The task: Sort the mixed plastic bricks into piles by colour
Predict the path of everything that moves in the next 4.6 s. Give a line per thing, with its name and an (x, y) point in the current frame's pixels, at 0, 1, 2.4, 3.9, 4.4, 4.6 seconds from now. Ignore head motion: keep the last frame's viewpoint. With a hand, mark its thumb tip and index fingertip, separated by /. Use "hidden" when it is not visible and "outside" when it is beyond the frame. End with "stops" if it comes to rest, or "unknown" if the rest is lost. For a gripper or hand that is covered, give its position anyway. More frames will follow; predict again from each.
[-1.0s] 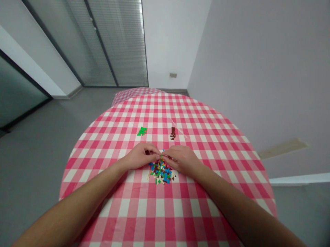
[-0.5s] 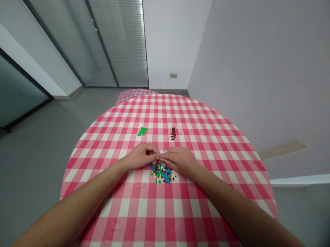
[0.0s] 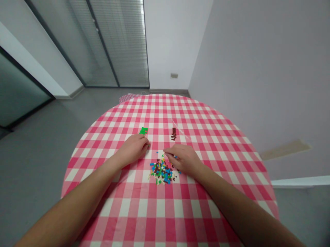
small green brick: hidden (154, 146) (157, 146) (152, 146) (150, 147) (148, 142)
left hand: (147, 145)/(148, 147) (147, 149)/(154, 148) (157, 149)/(159, 147) (149, 150)/(153, 147) (146, 152)/(148, 153) (143, 147)/(147, 146)

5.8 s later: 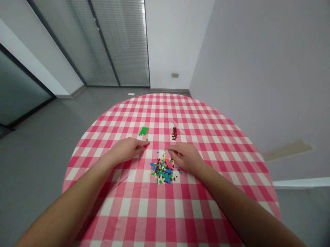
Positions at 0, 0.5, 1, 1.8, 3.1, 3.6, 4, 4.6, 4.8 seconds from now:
small green brick: hidden hidden hidden hidden hidden (165, 156) (165, 157) (141, 138) (141, 139)
left hand: (143, 147)/(148, 143) (142, 145)/(146, 139) (142, 144)/(143, 140) (160, 160)/(164, 162) (160, 159)/(163, 162) (163, 158)/(164, 158) (164, 158)/(164, 161) (140, 139)/(140, 140) (140, 139)/(140, 141)
right hand: (170, 151)/(166, 150) (170, 151)/(166, 151) (170, 151)/(166, 151) (172, 152)/(167, 151) (174, 161)/(168, 162) (170, 158)/(168, 157) (167, 159)/(169, 158) (166, 158)/(162, 157) (166, 157)/(163, 158)

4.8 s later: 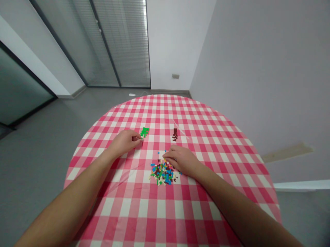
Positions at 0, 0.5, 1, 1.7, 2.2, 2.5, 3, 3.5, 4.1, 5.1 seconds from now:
small green brick: hidden hidden hidden hidden (164, 154) (164, 154) (162, 155) (143, 139) (142, 138) hidden
left hand: (140, 140)/(141, 141) (141, 140)/(142, 140) (142, 140)/(141, 142) (143, 137)/(141, 140) (164, 157)/(161, 161) (163, 155)/(162, 159) (160, 156)/(161, 159) (142, 140)/(142, 141) (141, 139)/(140, 141) (152, 150)/(153, 152)
right hand: (167, 158)/(163, 159) (166, 159)/(166, 161) (167, 158)/(164, 158) (167, 153)/(166, 155) (167, 154)/(165, 156) (167, 155)/(166, 156) (166, 155)/(165, 156) (168, 154)/(168, 156) (178, 145)/(176, 147) (162, 162)/(160, 161)

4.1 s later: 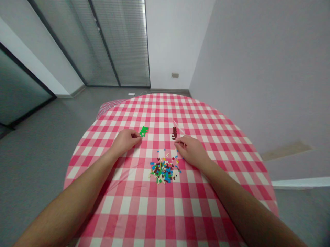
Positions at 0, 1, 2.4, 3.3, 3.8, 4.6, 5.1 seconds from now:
small brown brick: hidden hidden (161, 162) (180, 138) (177, 137) stops
left hand: (140, 138)/(140, 140) (152, 149)/(153, 151) (153, 155)/(155, 159) (154, 156)/(155, 159) (154, 155)/(155, 158) (160, 153)/(160, 156) (162, 154)/(163, 156)
right hand: (177, 144)/(175, 146) (162, 161)/(159, 160) (163, 163)/(162, 164) (184, 140)/(180, 139) (184, 141)/(179, 134) (164, 156)/(163, 156) (167, 153)/(168, 156)

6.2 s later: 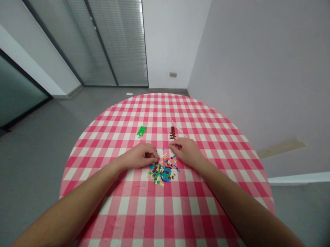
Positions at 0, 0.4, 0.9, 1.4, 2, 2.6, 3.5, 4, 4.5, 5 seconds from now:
long brown brick: hidden (155, 169) (155, 169) (155, 168) (155, 165) (156, 156) (160, 156) (180, 135) (178, 135) (176, 135)
left hand: (157, 160)/(159, 162) (153, 173)/(161, 170) (152, 170)/(156, 174) (155, 172)/(158, 171) (155, 169)/(157, 167) (152, 162)/(157, 159) (156, 160)/(155, 152) (157, 155)/(157, 154) (156, 155)/(157, 156) (157, 156)/(158, 157)
right hand: (171, 146)/(170, 149) (164, 160)/(163, 163) (165, 155)/(164, 156) (165, 155)/(164, 157) (165, 154)/(165, 156) (164, 152)/(163, 155) (164, 157)/(161, 157) (181, 137)/(182, 137) (181, 137)/(178, 135) (179, 138)/(177, 135)

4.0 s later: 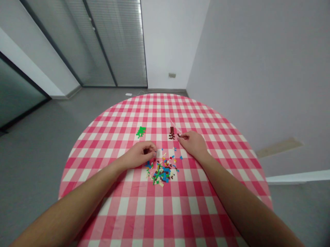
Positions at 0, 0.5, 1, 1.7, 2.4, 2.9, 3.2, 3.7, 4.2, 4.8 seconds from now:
small brown brick: (158, 162) (158, 162) (158, 162) (157, 161) (170, 145) (176, 140) (177, 142) (176, 142) stops
left hand: (156, 155)/(156, 154) (155, 155)/(156, 156) (156, 156)/(157, 157) (151, 161)/(156, 163) (151, 163)/(154, 165) stops
right hand: (179, 137)/(181, 137) (180, 137)/(177, 135) (178, 138)/(176, 135) (159, 163)/(159, 163) (171, 146)/(169, 147) (178, 141)/(175, 142) (180, 143)/(176, 139) (179, 142)/(175, 143) (178, 144)/(173, 144) (176, 142)/(175, 145)

